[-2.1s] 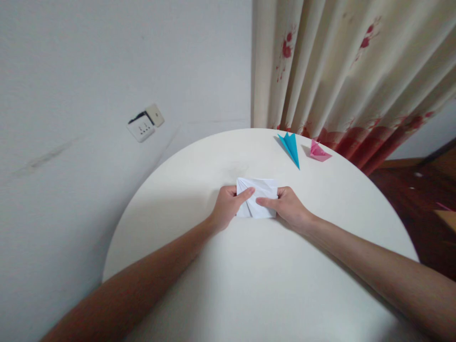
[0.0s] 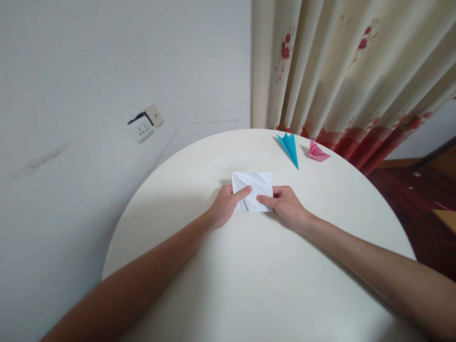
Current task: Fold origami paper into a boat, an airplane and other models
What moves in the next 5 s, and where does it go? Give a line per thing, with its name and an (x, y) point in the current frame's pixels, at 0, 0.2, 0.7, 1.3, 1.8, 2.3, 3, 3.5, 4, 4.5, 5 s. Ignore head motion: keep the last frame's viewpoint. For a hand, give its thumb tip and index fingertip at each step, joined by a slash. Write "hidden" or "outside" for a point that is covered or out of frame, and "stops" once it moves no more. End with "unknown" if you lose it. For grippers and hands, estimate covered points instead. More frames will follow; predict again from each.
white origami paper: (253, 192) (253, 193) (250, 190) (255, 188) (254, 191) (253, 203) (253, 207) (252, 207) (254, 203) (259, 218) (256, 221)
left hand: (254, 187)/(256, 188) (256, 189)/(256, 188) (252, 186)/(252, 187) (249, 182)/(251, 186) (246, 185)/(244, 173) (247, 189)/(246, 190) (258, 191)/(255, 195) (254, 187)/(254, 193) (250, 183)/(253, 185) (259, 194)/(251, 209) (260, 194)/(251, 208)
right hand: (256, 198)/(255, 198) (257, 196)/(255, 194) (260, 187)/(261, 193) (258, 191)/(257, 195) (260, 194)/(255, 194) (255, 203)/(252, 211) (255, 203)/(259, 215) (255, 201)/(259, 213) (259, 192)/(264, 208) (258, 195)/(269, 212) (258, 199)/(264, 216)

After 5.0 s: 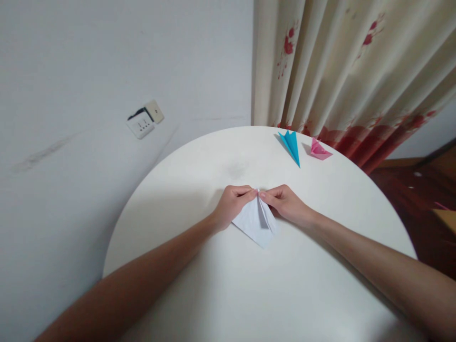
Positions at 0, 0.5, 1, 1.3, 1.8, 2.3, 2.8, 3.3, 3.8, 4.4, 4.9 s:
white origami paper: (256, 219) (256, 218) (250, 206) (249, 201) (257, 198) (260, 193) (260, 198) (265, 195) (257, 202) (257, 212) (263, 194)
left hand: (261, 192)/(251, 205) (258, 187)/(258, 202) (252, 181)/(253, 186) (250, 177)/(250, 182) (247, 175)/(259, 180) (259, 190)/(263, 184) (254, 192)/(249, 189) (262, 200)/(264, 185) (259, 190)/(256, 201) (248, 178)/(254, 183) (263, 193)/(258, 204)
right hand: (259, 196)/(265, 213) (256, 202)/(264, 213) (255, 202)/(261, 209) (256, 200)/(258, 205) (259, 192)/(259, 198) (263, 188)/(263, 196) (259, 194)/(261, 200) (263, 188)/(267, 197) (259, 191)/(258, 206) (253, 218)/(257, 221) (258, 193)/(257, 196)

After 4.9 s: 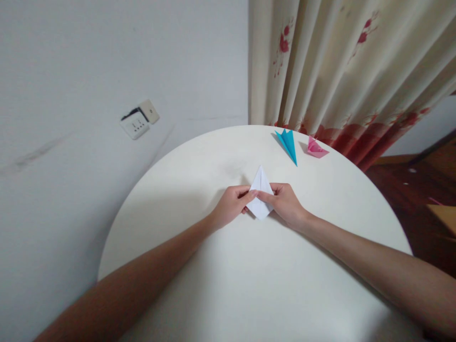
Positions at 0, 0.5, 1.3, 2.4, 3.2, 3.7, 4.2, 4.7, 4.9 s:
white origami paper: (261, 194) (263, 188) (256, 186) (248, 187) (251, 192) (255, 185) (262, 189) (255, 189) (256, 189)
left hand: (261, 192)/(255, 204) (264, 202)/(262, 189) (248, 183)/(252, 184) (238, 177)/(239, 184) (240, 182)/(234, 165) (256, 202)/(258, 186) (256, 206)/(266, 197) (251, 198)/(254, 188) (249, 198)/(252, 187)
right hand: (255, 192)/(254, 195) (259, 187)/(259, 187) (260, 180)/(258, 180) (266, 177)/(259, 185) (263, 183)/(266, 186) (268, 186)/(270, 198) (270, 185)/(260, 177) (266, 189)/(258, 187) (268, 195)/(260, 185)

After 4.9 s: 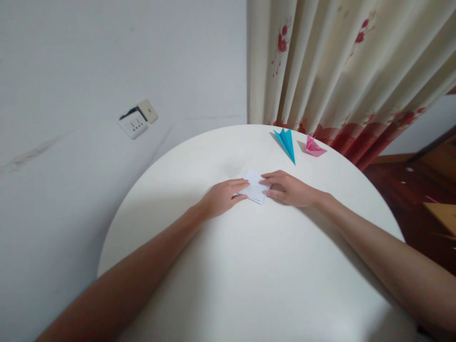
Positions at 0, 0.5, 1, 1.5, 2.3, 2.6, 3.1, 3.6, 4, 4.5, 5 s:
white origami paper: (254, 187) (255, 188) (255, 188) (257, 188) (256, 189) (254, 191) (254, 192) (250, 192) (249, 194) (246, 198) (245, 203)
left hand: (248, 196)/(251, 185) (248, 196)/(250, 185) (245, 192)/(251, 185) (247, 191)/(254, 188) (247, 186)/(252, 184) (245, 184)/(251, 185) (244, 182)/(249, 179) (241, 179)/(240, 190) (238, 180)/(243, 175) (245, 186)/(247, 173) (247, 193)/(253, 178)
right hand: (266, 193)/(259, 184) (266, 192)/(259, 184) (265, 195)/(259, 185) (265, 195)/(259, 183) (266, 184)/(265, 187) (265, 182)/(264, 184) (263, 184)/(269, 191) (262, 181)/(267, 192) (265, 190)/(258, 186) (257, 191)/(260, 193) (254, 197)/(252, 188)

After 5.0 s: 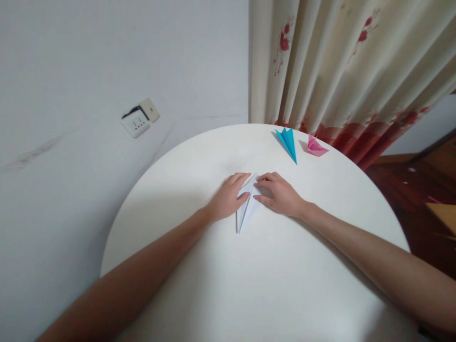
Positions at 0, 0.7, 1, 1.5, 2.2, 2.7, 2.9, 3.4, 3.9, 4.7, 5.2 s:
white origami paper: (247, 202) (247, 205) (249, 206) (252, 204) (259, 187) (256, 184) (256, 184) (253, 180) (251, 191) (253, 184) (253, 182)
left hand: (248, 192)/(254, 178) (251, 194)/(257, 179) (253, 203)/(257, 183) (260, 221)/(259, 186) (255, 206)/(261, 192) (243, 198)/(254, 189) (243, 195)/(253, 188) (248, 178)/(251, 183) (248, 189)/(251, 185) (238, 188)/(246, 180) (239, 186)/(249, 184)
right hand: (255, 197)/(253, 187) (256, 201)/(254, 180) (256, 200)/(254, 179) (260, 194)/(255, 177) (270, 186)/(264, 169) (264, 189)/(260, 176) (260, 196)/(259, 178) (275, 169)/(274, 158) (261, 194)/(258, 195) (278, 188)/(269, 193) (260, 193)/(260, 187)

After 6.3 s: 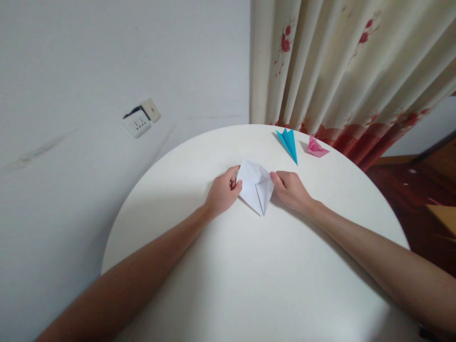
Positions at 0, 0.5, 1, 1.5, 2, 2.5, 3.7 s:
white origami paper: (255, 186) (250, 190) (247, 194) (248, 196) (250, 197) stops
left hand: (240, 182)/(244, 173) (241, 176)/(238, 166) (244, 185)/(248, 174) (244, 188)/(251, 179) (246, 189)/(254, 178) (246, 191)/(251, 178) (254, 210)/(254, 182)
right hand: (270, 174)/(279, 188) (264, 181)/(261, 190) (257, 195)/(251, 192) (257, 193)/(251, 196) (259, 196)/(252, 196) (252, 206)/(246, 188) (261, 197)/(250, 186)

